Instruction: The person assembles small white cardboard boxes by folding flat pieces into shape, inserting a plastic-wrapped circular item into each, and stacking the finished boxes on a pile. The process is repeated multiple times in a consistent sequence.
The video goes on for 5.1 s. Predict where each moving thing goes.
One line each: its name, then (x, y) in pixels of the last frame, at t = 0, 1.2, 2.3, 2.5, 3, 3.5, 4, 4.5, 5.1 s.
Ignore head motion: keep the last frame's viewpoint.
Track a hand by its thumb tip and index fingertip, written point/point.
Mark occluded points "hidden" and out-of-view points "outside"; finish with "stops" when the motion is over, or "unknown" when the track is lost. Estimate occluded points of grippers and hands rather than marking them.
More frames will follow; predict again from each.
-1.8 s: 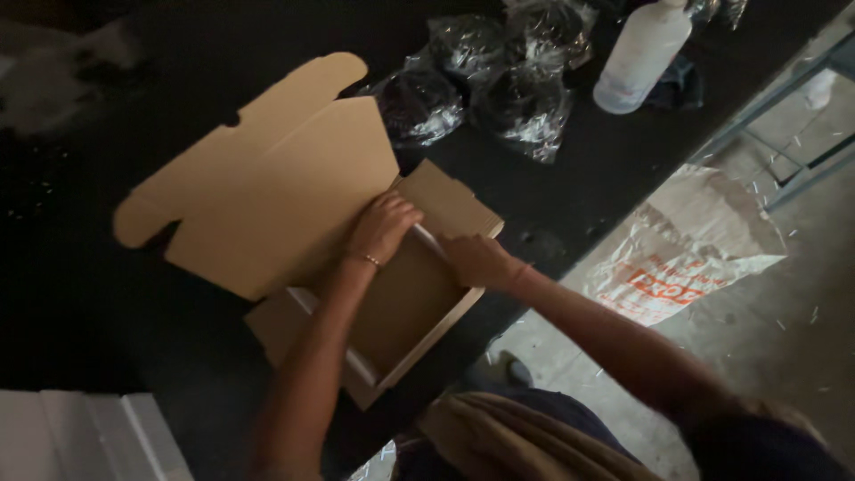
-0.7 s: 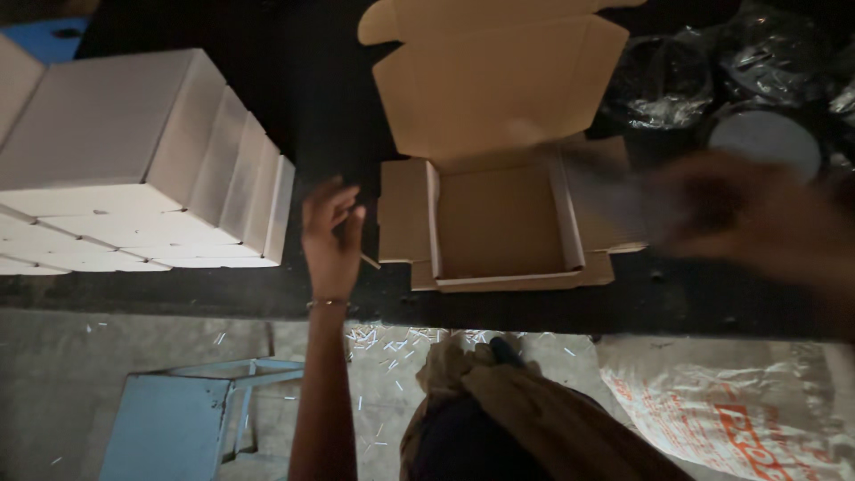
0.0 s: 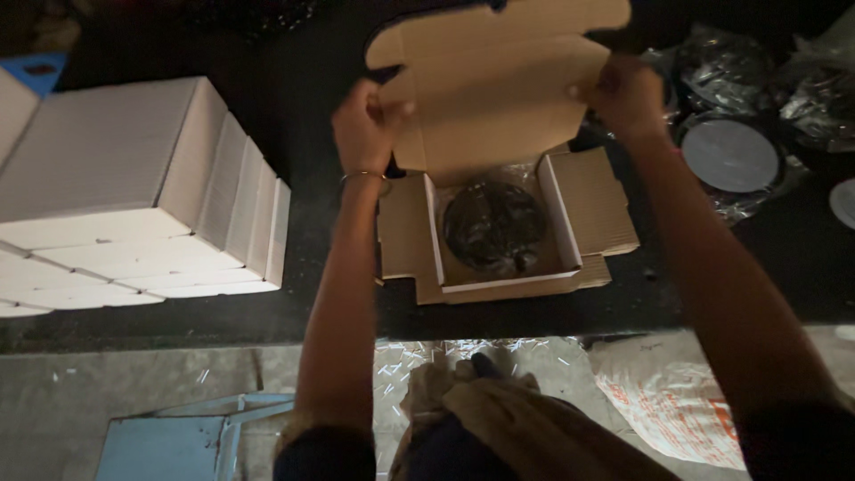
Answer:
white cardboard box: (494, 187) (500, 222) (501, 150) (502, 151) (509, 150) (509, 156) (506, 159) (495, 147) (499, 156)
left hand: (412, 107)/(377, 95) (434, 269)/(420, 231) (424, 83)/(408, 113) (426, 82)/(404, 107) (423, 95)/(419, 105) (429, 134)/(415, 116) (433, 171)/(422, 128) (433, 165)/(429, 159) (451, 163)/(427, 108)
right hand: (578, 80)/(598, 65) (585, 260)/(578, 218) (600, 82)/(592, 82) (603, 91)/(594, 86) (606, 96)/(603, 79) (610, 121)/(597, 100) (587, 133)/(590, 110) (585, 141)/(590, 138) (568, 178)/(570, 174)

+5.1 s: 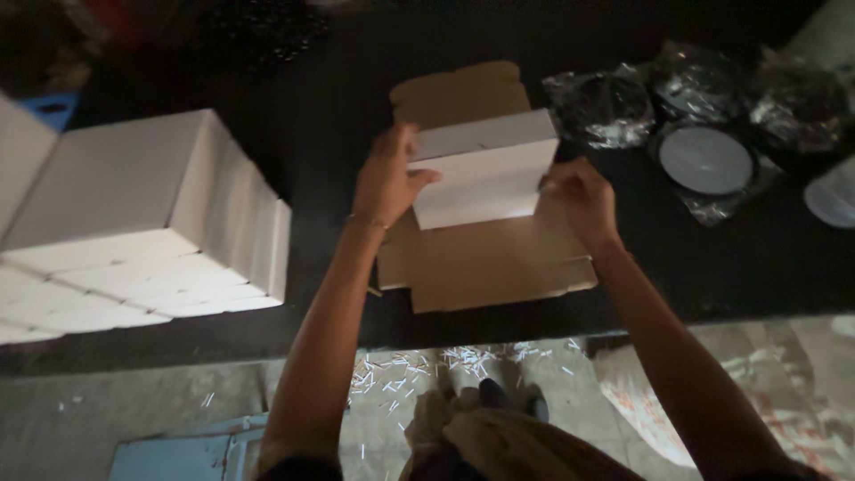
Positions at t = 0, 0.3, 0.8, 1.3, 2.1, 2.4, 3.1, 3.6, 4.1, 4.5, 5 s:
white cardboard box: (481, 171) (493, 182) (139, 146) (34, 184) (137, 150) stops
white cardboard box: (481, 220) (481, 220) (481, 220) (481, 220) (488, 195) (489, 207) (494, 201) (485, 201) stops
left hand: (439, 179)/(414, 130) (446, 192)/(443, 143) (182, 234)/(160, 153) (217, 180)/(177, 148) (354, 256)/(326, 234) (423, 276)/(390, 259) (417, 276)/(413, 263) (507, 280)/(482, 242) (418, 196)/(417, 203) (447, 195)/(438, 185) (420, 170)/(427, 178)
right hand: (552, 189)/(553, 185) (564, 281)/(548, 296) (383, 70)/(347, 68) (212, 76)/(219, 78) (422, 190)/(426, 151) (588, 239)/(626, 210) (612, 245)/(602, 229) (496, 288)/(517, 237) (558, 166)/(542, 172) (521, 194)/(532, 168) (555, 133)/(545, 149)

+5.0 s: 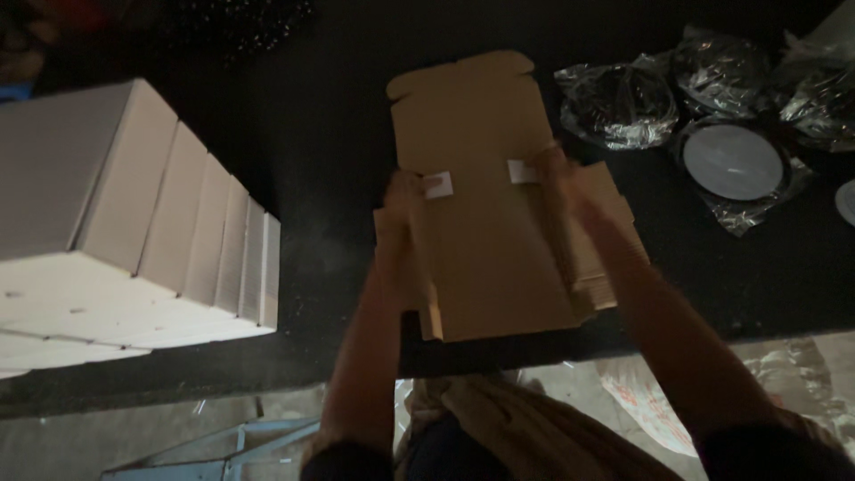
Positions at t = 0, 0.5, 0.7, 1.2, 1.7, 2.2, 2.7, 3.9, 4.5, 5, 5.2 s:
white cardboard box: (488, 207) (489, 217) (489, 219) (491, 212) (494, 204) (494, 203) (500, 210) (480, 216) (468, 210) stops
left hand: (415, 174)/(422, 181) (378, 343)/(389, 331) (481, 364)/(470, 336) (470, 337)/(467, 309) (429, 317)/(408, 290) (400, 175)/(418, 188) (408, 208)/(414, 197) (428, 220)/(403, 191) (407, 245)/(392, 228) (402, 240)/(394, 233) (403, 204)/(398, 210)
right hand: (560, 133)/(548, 149) (655, 285)/(623, 289) (540, 350)/(551, 319) (500, 376)/(505, 319) (555, 309)/(537, 294) (554, 300)/(537, 294) (552, 302)/(527, 296) (497, 322)/(479, 310) (478, 320)/(463, 309) (485, 323)/(468, 314) (488, 321)/(470, 309)

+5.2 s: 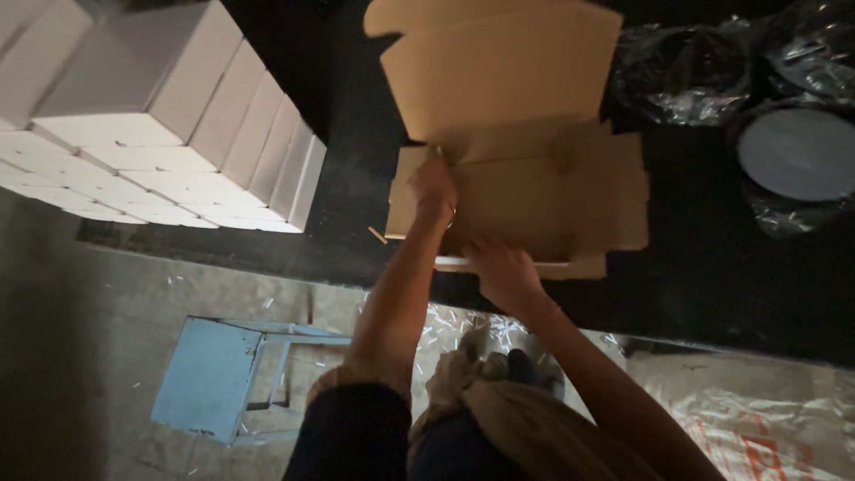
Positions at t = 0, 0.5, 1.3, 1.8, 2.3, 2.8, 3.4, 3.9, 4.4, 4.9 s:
white cardboard box: (501, 167) (516, 167) (508, 160) (503, 159) (487, 150) (507, 162) (500, 161) (500, 173) (502, 151) (502, 151)
plastic-wrapped round item: (796, 155) (796, 155) (796, 155) (796, 155) (796, 155) (796, 155) (796, 155) (796, 155) (804, 151) (751, 142)
left hand: (440, 150)/(438, 157) (443, 214)/(435, 194) (588, 260)/(594, 157) (596, 264)/(597, 161) (597, 260)/(604, 157) (555, 177)/(572, 154) (596, 189)/(616, 198) (588, 187)/(595, 191) (525, 217)/(543, 188) (363, 238)/(362, 219)
right hand: (486, 270)/(471, 254) (489, 269)/(478, 254) (501, 264)/(490, 251) (695, 227)/(686, 225) (592, 199)/(576, 200) (573, 230)/(606, 203) (596, 225)/(613, 219) (585, 242)/(596, 232) (754, 196)/(769, 157) (837, 186)/(846, 146)

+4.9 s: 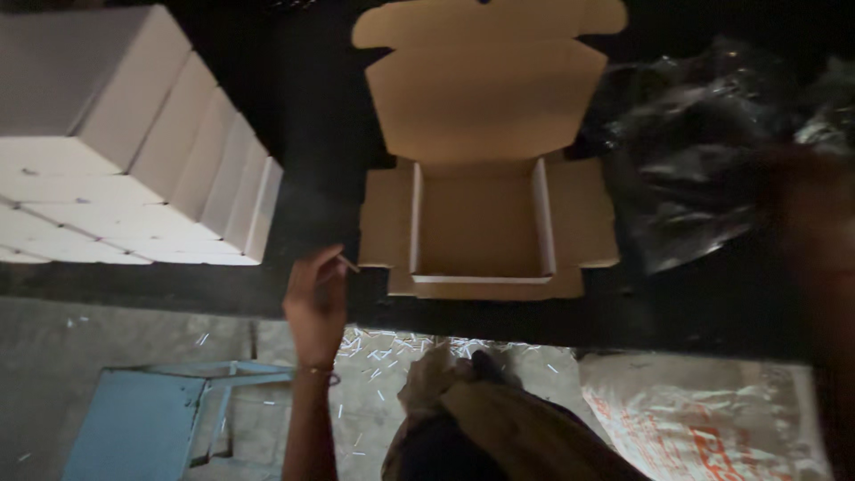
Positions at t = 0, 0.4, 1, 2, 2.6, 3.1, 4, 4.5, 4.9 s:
white cardboard box: (481, 180) (481, 180) (489, 168) (477, 218) (482, 141) (480, 140) (478, 137) (469, 133) (475, 126)
plastic-wrapped round item: (688, 167) (484, 216) (480, 223) hidden hidden hidden hidden hidden hidden
left hand: (338, 269)/(337, 249) (378, 218)/(373, 199) (433, 100)/(407, 71) (430, 281)/(424, 236) (423, 127)/(407, 111) (420, 63)/(411, 80) (421, 80)/(414, 81) (425, 145)/(409, 92) (411, 138)/(414, 134)
right hand: (755, 205)/(759, 171) (552, 211)/(551, 191) (571, 98)/(596, 75) (541, 288)/(545, 242) (586, 126)/(588, 96) (595, 63)/(596, 67) (593, 88)/(593, 79) (578, 150)/(587, 95) (574, 138)/(578, 123)

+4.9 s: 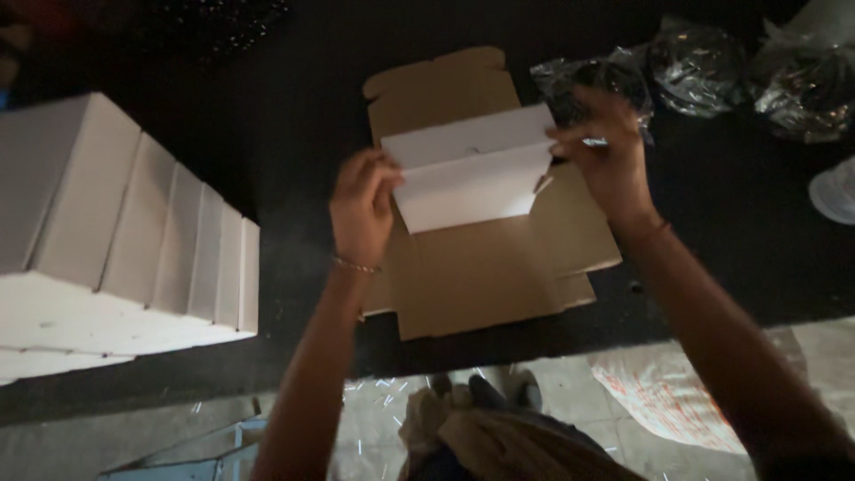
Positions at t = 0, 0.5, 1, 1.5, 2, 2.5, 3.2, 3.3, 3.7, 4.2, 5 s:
white cardboard box: (470, 170) (480, 194) (444, 265) outside outside (19, 189) stops
white cardboard box: (478, 234) (478, 234) (478, 234) (478, 234) (478, 234) (468, 201) (452, 206) stops
left hand: (390, 174)/(393, 171) (428, 171)/(411, 122) (386, 239)/(411, 203) (182, 224)/(5, 153) (114, 179)/(7, 145) (279, 258)/(233, 230) (371, 281)/(358, 284) (366, 283)/(351, 278) (382, 293)/(376, 285) (488, 297)/(454, 260) (400, 211)/(387, 214)
right hand: (553, 147)/(556, 133) (551, 196)/(542, 185) (557, 181)/(534, 172) (105, 3)/(70, 6) (78, 30)/(85, 20) (322, 145)/(323, 102) (579, 226)/(600, 205) (602, 229)/(607, 211) (581, 253)/(573, 244) (464, 304)/(485, 248) (498, 178)/(495, 174)

